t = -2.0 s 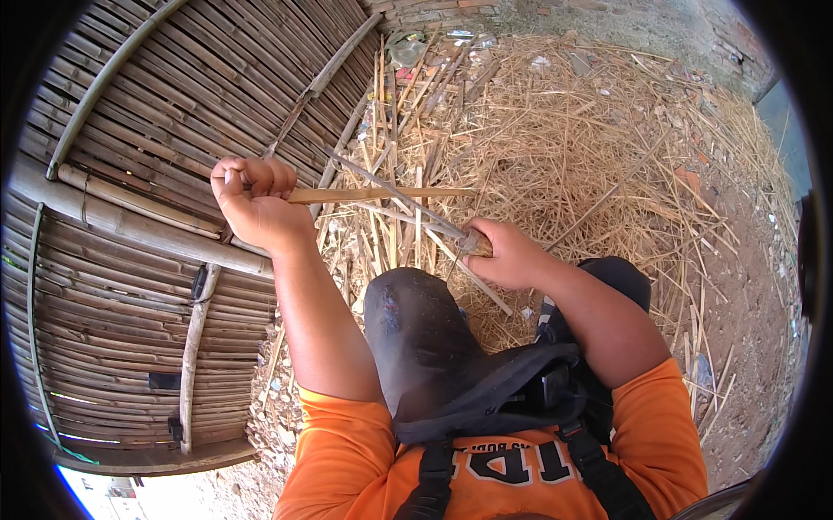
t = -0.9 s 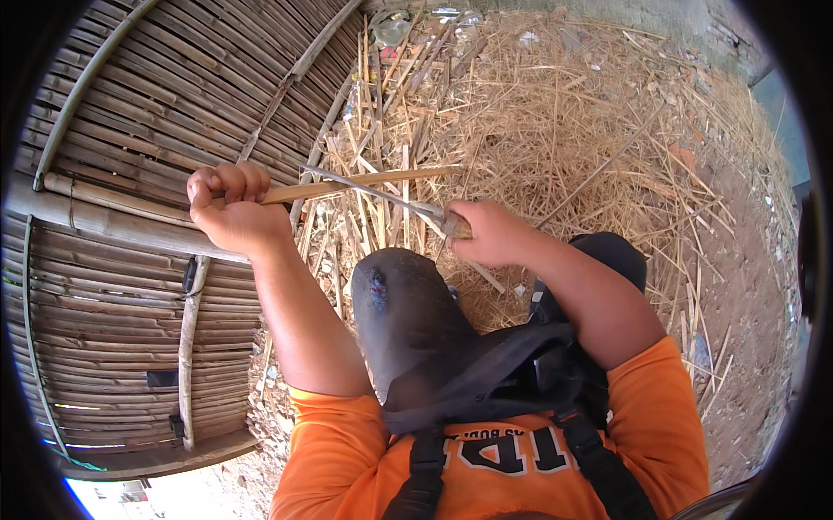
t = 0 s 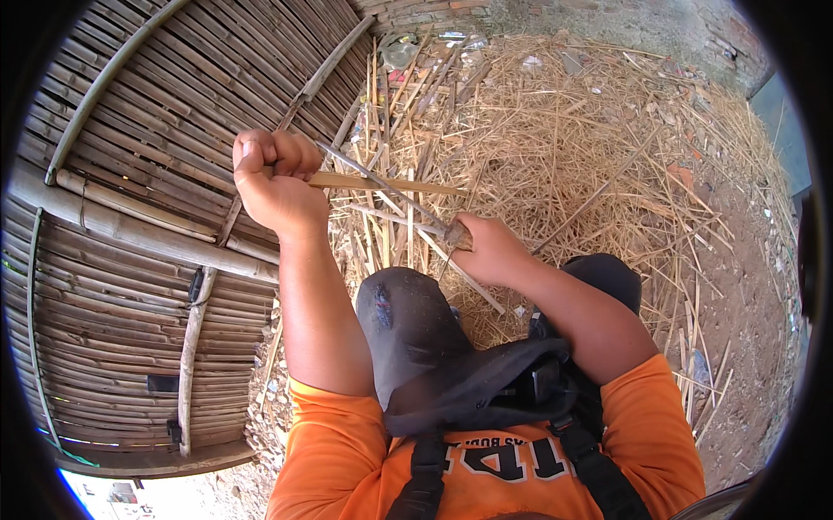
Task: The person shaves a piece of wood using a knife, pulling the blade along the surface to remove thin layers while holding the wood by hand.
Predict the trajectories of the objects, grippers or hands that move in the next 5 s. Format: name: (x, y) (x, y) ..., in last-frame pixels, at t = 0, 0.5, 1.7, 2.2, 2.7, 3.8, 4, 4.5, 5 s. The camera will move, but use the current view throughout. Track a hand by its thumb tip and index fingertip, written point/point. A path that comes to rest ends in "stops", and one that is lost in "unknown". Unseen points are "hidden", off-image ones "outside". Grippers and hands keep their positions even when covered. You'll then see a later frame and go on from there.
flat bamboo strip: (364, 183) (367, 189) (367, 177) (355, 180) (361, 182) (372, 183) (370, 186) (369, 182) (380, 178)
long knife with wooden handle: (409, 201) (406, 204) (413, 199) (417, 159) (409, 189) (429, 198) (438, 184) (417, 194) (420, 186)
left hand: (257, 144)/(269, 156) (257, 150)/(270, 163) (252, 118)/(274, 130) (245, 126)/(270, 135) (255, 131)/(275, 138) (261, 130)/(277, 136) (265, 135)/(280, 141) (263, 133)/(282, 140) (276, 128)/(294, 136)
right hand: (458, 252)/(457, 230) (446, 258)/(447, 233) (453, 249)/(456, 229) (453, 240)/(454, 215) (457, 250)/(454, 226) (470, 248)/(472, 229) (466, 239)/(472, 223) (465, 253)/(463, 227) (466, 249)/(462, 226)

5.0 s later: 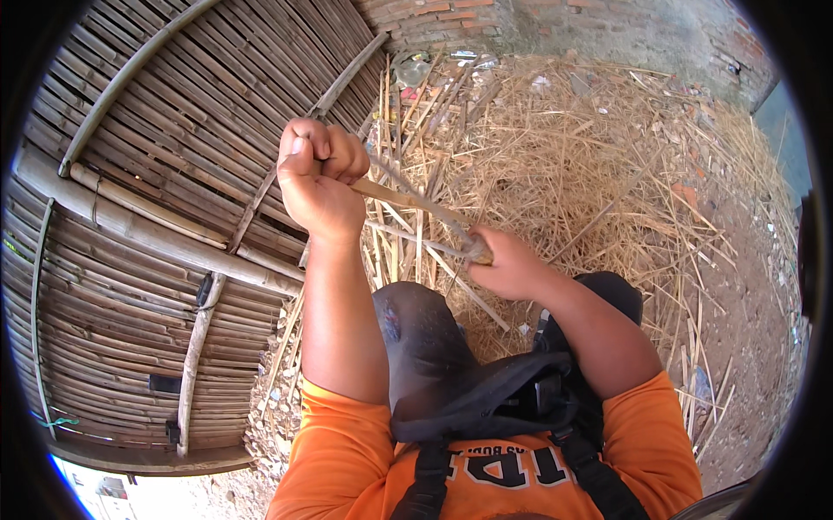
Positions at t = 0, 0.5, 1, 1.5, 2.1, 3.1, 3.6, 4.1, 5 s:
flat bamboo strip: (394, 196) (388, 202) (373, 207) (365, 214) (370, 210) (379, 203) (375, 206) (368, 207) (376, 208)
long knife with wooden handle: (429, 205) (426, 217) (434, 188) (408, 229) (435, 207) (420, 214) (443, 221) (415, 219) (417, 224)
left hand: (299, 145)/(315, 153) (285, 152)/(304, 160) (267, 168)/(284, 172) (264, 182)/(274, 187) (266, 169)/(281, 177) (282, 156)/(296, 162) (273, 163)/(288, 168) (266, 166)/(281, 171) (272, 168)/(284, 173)
right hand: (472, 266)/(469, 244) (473, 268)/(475, 251) (470, 262)/(467, 236) (466, 280)/(461, 259) (472, 262)/(475, 242) (468, 268)/(469, 246) (478, 271)/(484, 252) (469, 274)/(468, 250) (473, 277)/(468, 254)

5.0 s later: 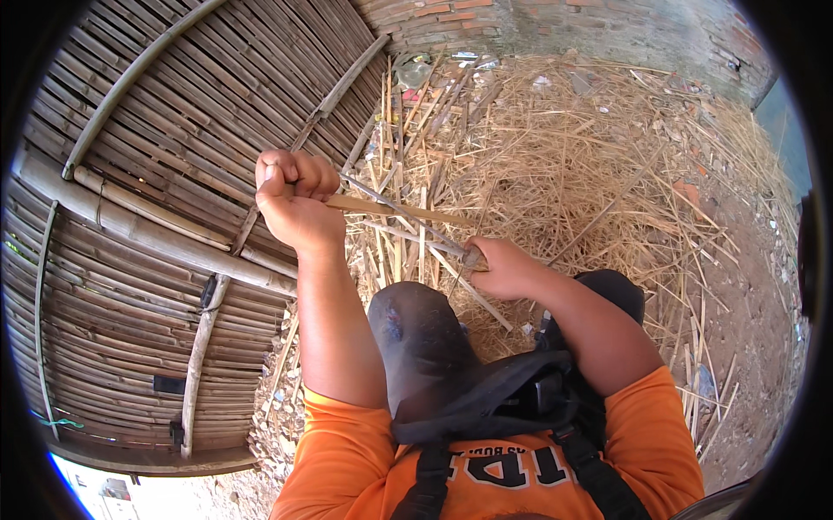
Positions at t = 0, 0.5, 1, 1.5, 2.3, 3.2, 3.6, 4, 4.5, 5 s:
long knife with wooden handle: (419, 224) (416, 228) (414, 237) (442, 211) (414, 234) stops
left hand: (275, 169)/(286, 174) (270, 180)/(285, 185) (258, 198)/(284, 203) (259, 188)/(284, 196) (267, 181)/(291, 187) (267, 186)/(288, 191) (268, 189)/(291, 194) stops
right hand: (474, 276)/(469, 253) (475, 276)/(471, 254) (472, 283)/(468, 261) (485, 262)/(485, 246) (464, 284)/(461, 260) stops

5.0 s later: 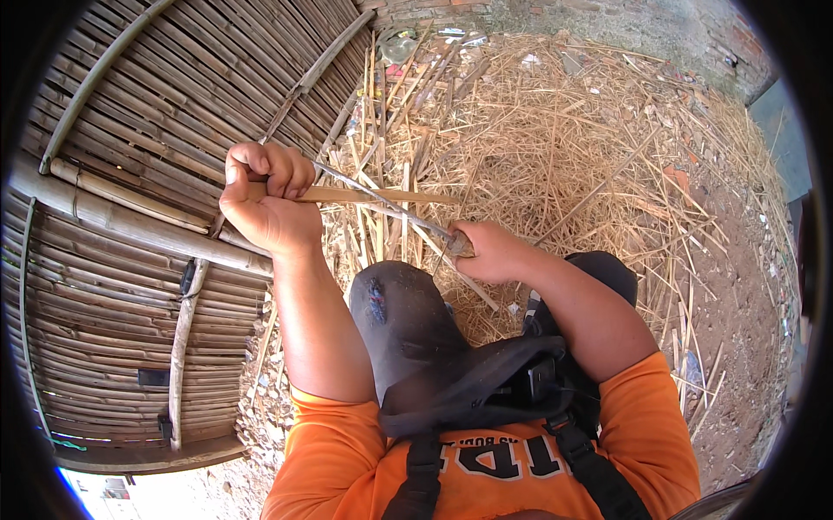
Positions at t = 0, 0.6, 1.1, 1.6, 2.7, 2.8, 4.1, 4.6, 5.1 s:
left hand: (234, 168)/(259, 171) (244, 153)/(271, 158) (243, 151)/(269, 158) (245, 151)/(275, 155) (241, 158)/(269, 162) (240, 158)/(268, 162) (246, 149)/(277, 154) (244, 151)/(272, 156) (248, 146)/(277, 151)

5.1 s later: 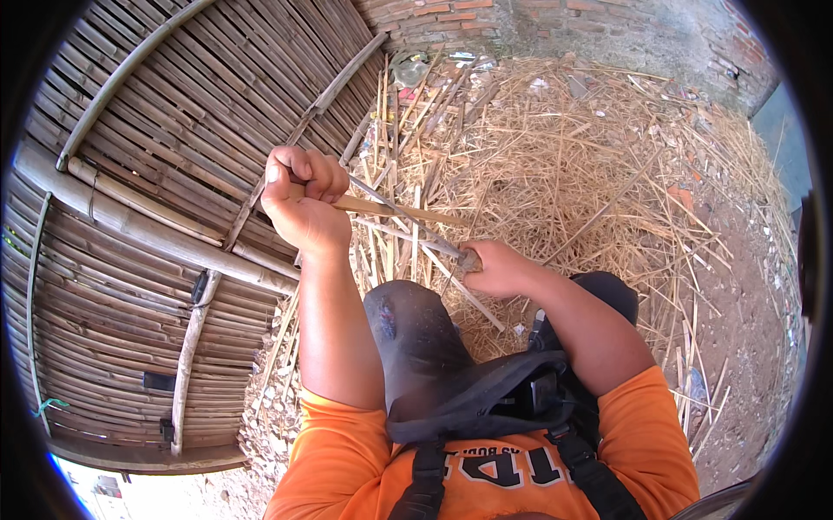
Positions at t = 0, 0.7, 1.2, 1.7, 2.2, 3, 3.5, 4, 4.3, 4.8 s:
left hand: (275, 167)/(301, 173) (277, 169)/(303, 176) (275, 176)/(303, 182) (259, 192)/(285, 196) (262, 186)/(287, 191) (273, 181)/(296, 186) stops

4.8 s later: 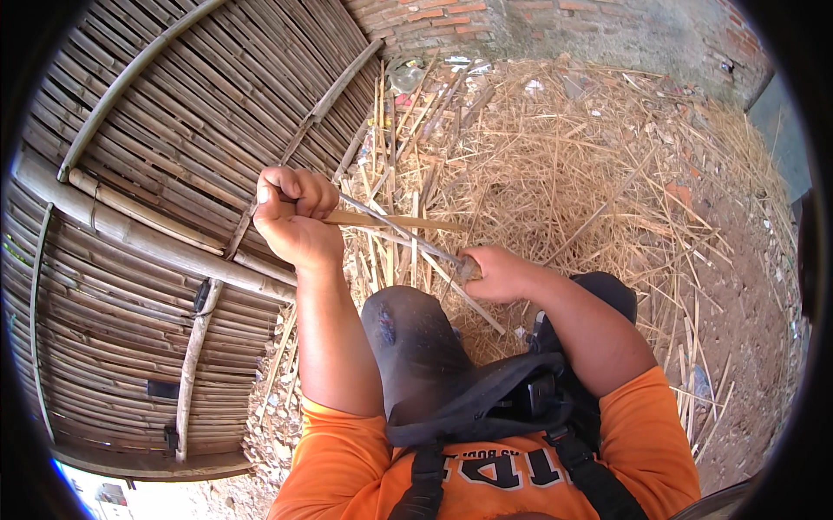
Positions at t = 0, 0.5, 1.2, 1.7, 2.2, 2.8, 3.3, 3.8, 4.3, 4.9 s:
flat bamboo strip: (374, 220) (373, 220) (368, 221) (386, 214) (371, 217) (368, 215) (387, 214) (390, 213) (383, 217) (378, 217)
long knife with wooden handle: (413, 238) (414, 239) (417, 234) (429, 223) (415, 227) (422, 223) (425, 225) (426, 229) stops
left hand: (264, 188)/(291, 192) (263, 190)/(292, 195) (264, 188)/(293, 194) (285, 169)/(313, 176) (270, 178)/(298, 182) (271, 175)/(295, 181) (283, 170)/(311, 176) (286, 175)/(314, 179) (279, 181)/(305, 185) (269, 181)/(298, 186)
right hand: (470, 286)/(463, 269) (471, 287)/(462, 264) (475, 276)/(472, 256) (474, 271)/(474, 248) (459, 284)/(455, 259) (471, 277)/(468, 259) (474, 275)/(469, 251) (469, 280)/(460, 253) (473, 281)/(467, 258) (474, 278)/(470, 252)

